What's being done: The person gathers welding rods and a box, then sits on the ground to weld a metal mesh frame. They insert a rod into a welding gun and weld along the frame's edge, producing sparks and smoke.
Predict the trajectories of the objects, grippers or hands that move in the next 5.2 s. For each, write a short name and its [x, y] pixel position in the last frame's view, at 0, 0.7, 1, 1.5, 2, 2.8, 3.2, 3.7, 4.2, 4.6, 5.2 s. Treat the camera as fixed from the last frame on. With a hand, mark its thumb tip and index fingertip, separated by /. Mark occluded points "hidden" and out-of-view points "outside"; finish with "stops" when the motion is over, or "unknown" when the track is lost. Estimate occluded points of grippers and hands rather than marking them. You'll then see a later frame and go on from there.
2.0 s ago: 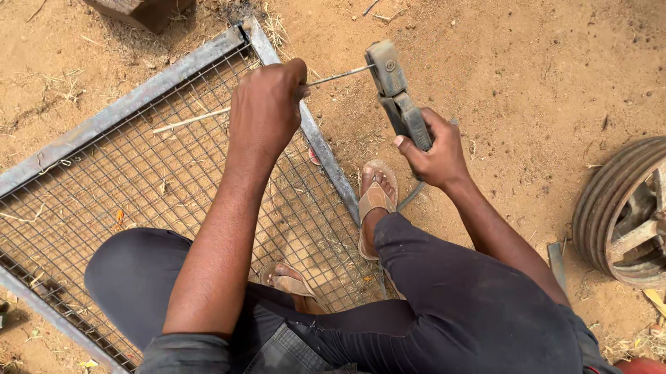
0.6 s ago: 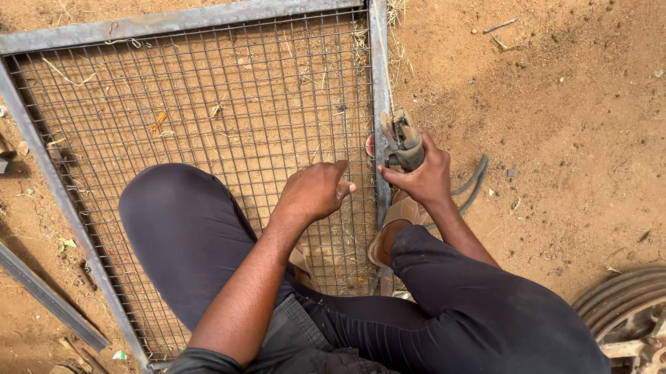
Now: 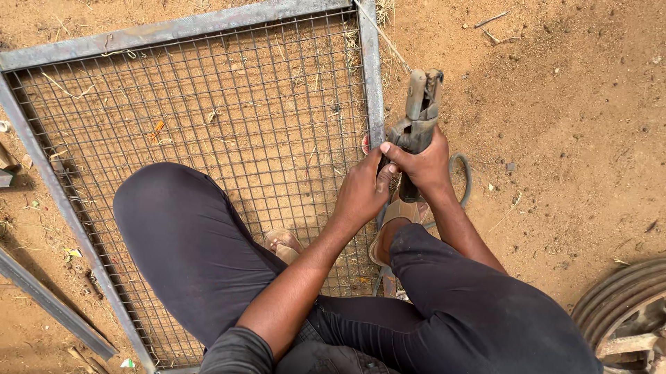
gray welding electrode holder: [418, 127] [453, 123] [449, 129] [436, 119] [437, 114] [421, 119] [436, 110] [453, 114] [453, 122] [419, 134] [414, 135]
thin welding rod: [380, 31] [440, 47] [361, 64] [319, 70] [319, 70] [389, 31] [397, 14] [411, 20] [411, 25] [385, 40] [378, 39]
left hand: [392, 168]/[387, 150] [418, 156]/[414, 144] [408, 79]/[415, 62] [384, 67]/[391, 79] [387, 67]/[383, 72] [400, 179]/[395, 150] [402, 164]/[401, 152] [413, 168]/[409, 138] [413, 181]/[410, 145] [397, 182]/[392, 170] [390, 180]/[388, 165]
right hand: [383, 146]/[403, 130] [417, 136]/[451, 121] [432, 162]/[447, 121] [409, 142]/[428, 128] [414, 140]/[430, 126] [390, 147]/[429, 116] [398, 144]/[439, 116] [412, 139]/[443, 113] [414, 146]/[441, 123] [388, 161]/[423, 135] [385, 158]/[415, 135]

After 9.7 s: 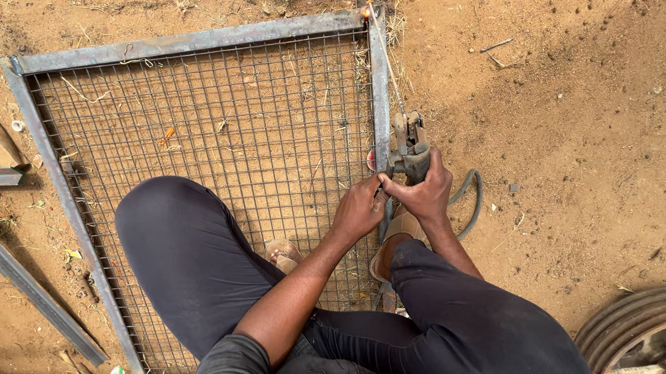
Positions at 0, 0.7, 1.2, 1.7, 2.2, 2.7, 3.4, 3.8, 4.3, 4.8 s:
gray welding electrode holder: [413, 152] [415, 154] [412, 154] [412, 154] [411, 154] [414, 154] [413, 152] [457, 156] [417, 151] [420, 153]
thin welding rod: [386, 56] [388, 58] [383, 62] [385, 66] [383, 64] [390, 60] [385, 61] [428, 64] [388, 65] [394, 65]
left hand: [387, 193]/[384, 180] [384, 194]/[384, 179] [387, 195]/[385, 184] [385, 195]/[386, 183] [384, 196]/[384, 182] [383, 194]/[384, 177] [384, 194]/[384, 181] [404, 198]/[403, 170] [388, 192]/[388, 175] [386, 190]/[388, 173]
right hand: [381, 173]/[412, 153] [383, 173]/[412, 153] [382, 176]/[412, 157] [381, 177]/[413, 159] [380, 175]/[410, 156] [382, 174]/[413, 155] [380, 174]/[412, 154] [442, 160]/[447, 148] [384, 174]/[415, 154] [384, 174]/[415, 152]

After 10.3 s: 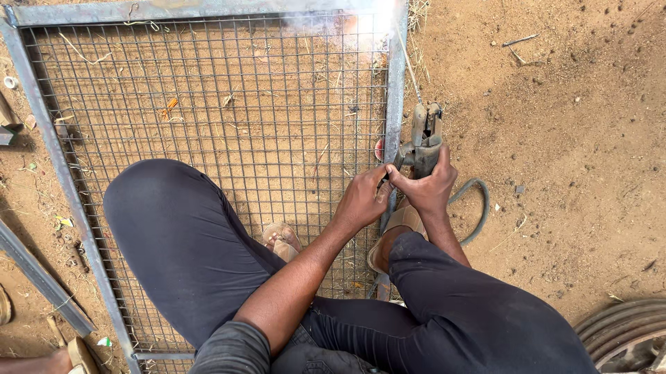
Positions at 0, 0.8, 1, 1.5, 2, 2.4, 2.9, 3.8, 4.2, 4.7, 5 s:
gray welding electrode holder: [426, 144] [426, 144] [427, 145] [425, 145] [426, 144] [425, 145] [423, 145] [422, 143] [421, 142] [420, 133] [419, 131]
thin welding rod: [406, 53] [407, 53] [408, 54] [405, 55] [406, 54] [405, 55] [405, 55] [404, 53] [405, 54] [406, 37] [404, 38]
left hand: [390, 184]/[391, 166] [391, 182]/[392, 164] [388, 184]/[391, 165] [389, 184]/[390, 165] [389, 184]/[390, 165] [389, 184]/[390, 166] [388, 183]/[390, 165] [387, 181]/[388, 162] [389, 180]/[389, 161] [388, 175]/[383, 152] [386, 175]/[381, 152]
right hand: [389, 165]/[421, 147] [389, 164]/[423, 146] [388, 164]/[423, 147] [388, 164]/[422, 146] [388, 164]/[421, 146] [387, 165]/[422, 146] [387, 165]/[422, 146] [386, 162]/[419, 145] [386, 162]/[419, 147] [384, 151]/[417, 135] [382, 150]/[416, 134]

